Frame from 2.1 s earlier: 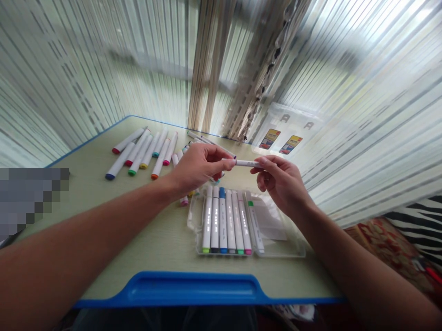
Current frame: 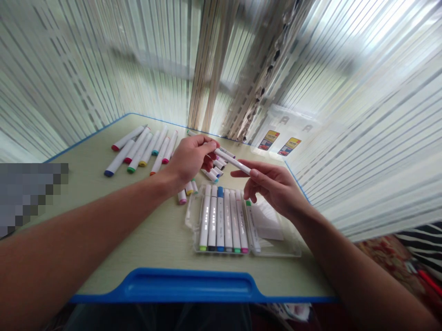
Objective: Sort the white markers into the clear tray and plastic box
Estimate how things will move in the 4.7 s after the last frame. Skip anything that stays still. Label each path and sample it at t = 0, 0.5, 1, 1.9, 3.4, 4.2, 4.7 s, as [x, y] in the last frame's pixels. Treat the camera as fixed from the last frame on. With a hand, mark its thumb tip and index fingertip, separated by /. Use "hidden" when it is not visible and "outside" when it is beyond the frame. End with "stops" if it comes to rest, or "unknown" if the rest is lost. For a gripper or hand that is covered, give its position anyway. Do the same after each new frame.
white marker with dark red end: [233, 161] [229, 158] [252, 168] [257, 176] [244, 181] [244, 161] [253, 193]
left hand: [218, 146]/[219, 149] [223, 141]/[221, 135] [256, 172]/[261, 165] [260, 186]/[266, 175] [240, 184]/[240, 185] [231, 153]/[229, 150] [250, 172]/[245, 157]
right hand: [249, 173]/[237, 162] [241, 181]/[233, 172] [240, 178]/[241, 178] [241, 180]/[243, 185] [247, 192]/[243, 177] [256, 165]/[261, 173] [243, 180]/[240, 175]

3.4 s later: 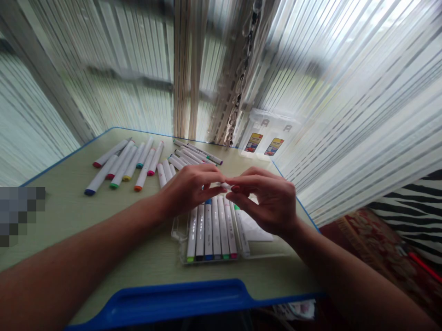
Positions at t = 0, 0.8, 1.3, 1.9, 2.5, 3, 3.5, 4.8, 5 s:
white marker with dark red end: [227, 187] [227, 167] [237, 197] [250, 202] [248, 227] stops
left hand: [225, 190]/[226, 190] [214, 160]/[213, 157] [233, 178]/[228, 162] [244, 223]/[244, 214] [247, 266]/[250, 244] [250, 259]/[248, 253] [249, 254]/[250, 252] [221, 194]/[223, 196] [220, 193]/[222, 195]
right hand: [228, 198]/[222, 184] [238, 170]/[245, 177] [225, 186]/[225, 181] [237, 182]/[240, 175] [235, 200]/[240, 192] [238, 208]/[238, 200] [240, 209]/[240, 201] [239, 199]/[243, 191] [236, 196]/[243, 192]

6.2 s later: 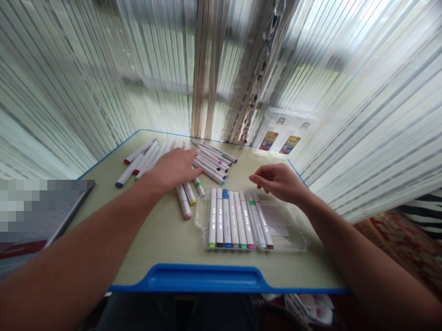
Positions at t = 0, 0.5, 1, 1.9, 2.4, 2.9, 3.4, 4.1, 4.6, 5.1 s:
white marker with green band: [196, 179] [193, 172] [230, 158] [247, 175] [264, 163] [265, 160] [264, 160] [259, 164] [252, 170] [251, 177]
left hand: [201, 169]/[193, 161] [200, 159]/[197, 150] [221, 150]/[216, 142] [246, 166]/[246, 161] [248, 172]/[252, 169] [248, 172]/[255, 161] [246, 164]/[251, 162] [244, 165]/[242, 162] [246, 173]/[242, 173] [251, 178]/[243, 179]
right hand: [248, 178]/[255, 187] [248, 179]/[253, 187] [249, 172]/[241, 174] [248, 182]/[244, 181] [262, 161]/[257, 163] [271, 150]/[266, 159] [271, 153]/[267, 159] [265, 160]/[261, 163] [254, 173]/[253, 170] [246, 181]/[252, 179]

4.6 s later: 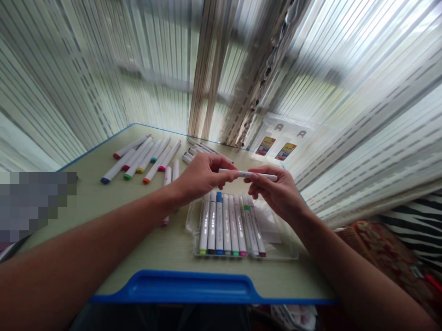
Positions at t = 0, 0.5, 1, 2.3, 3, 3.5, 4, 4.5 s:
white marker with green band: [249, 175] [247, 181] [239, 164] [252, 164] [249, 166] [244, 173] [246, 183] [242, 169]
left hand: [242, 177]/[237, 176] [246, 182]/[238, 183] [226, 157]/[228, 160] [238, 160]/[242, 162] [235, 166]/[236, 165] [237, 173]/[235, 174] [245, 186]/[241, 185] [230, 163]/[232, 167]
right hand: [250, 177]/[249, 175] [241, 185]/[247, 184] [259, 167]/[253, 165] [269, 160]/[266, 163] [267, 162]/[266, 167] [253, 171]/[252, 174] [240, 187]/[247, 185] [255, 171]/[252, 168]

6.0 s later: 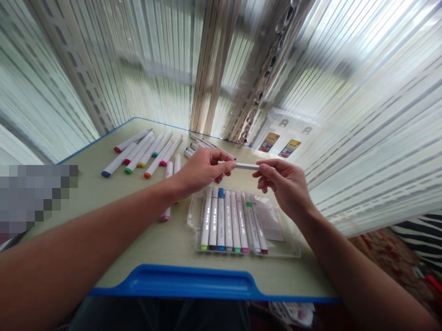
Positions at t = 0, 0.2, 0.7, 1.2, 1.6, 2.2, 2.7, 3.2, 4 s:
white marker with green band: [245, 166] [246, 172] [247, 178] [244, 166] [247, 164] [248, 163] [247, 166] [247, 176] [256, 170]
left hand: [237, 166]/[236, 167] [243, 174]/[240, 175] [247, 181]/[245, 179] [229, 160]/[239, 162] [227, 159]/[237, 158] [231, 162]/[239, 160] [237, 166]/[240, 165] [247, 180]/[242, 177] [237, 164]/[247, 165]
right hand: [258, 166]/[256, 167] [252, 174]/[252, 173] [245, 181]/[249, 180] [259, 164]/[255, 166] [267, 162]/[259, 161] [266, 161]/[260, 161] [258, 164]/[258, 165] [245, 181]/[250, 178] [256, 168]/[258, 172]

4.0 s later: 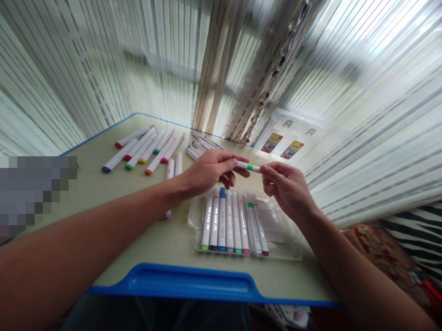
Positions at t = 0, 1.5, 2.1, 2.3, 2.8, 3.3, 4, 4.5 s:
white marker with green band: [259, 170] [246, 163] [255, 160] [252, 161] [249, 171] [251, 176] [254, 159] [255, 162]
left hand: [240, 164]/[250, 164] [235, 158]/[236, 159] [236, 156]/[245, 158] [238, 161]/[243, 160] [243, 171]/[239, 171] [250, 176]/[245, 177] [235, 151]/[241, 155] [237, 158]/[242, 160]
right hand: [260, 168]/[261, 172] [262, 167]/[258, 164] [277, 158]/[268, 157] [272, 159]/[267, 161] [255, 174]/[255, 171] [251, 176]/[253, 177] [276, 155]/[263, 159] [277, 155]/[266, 161]

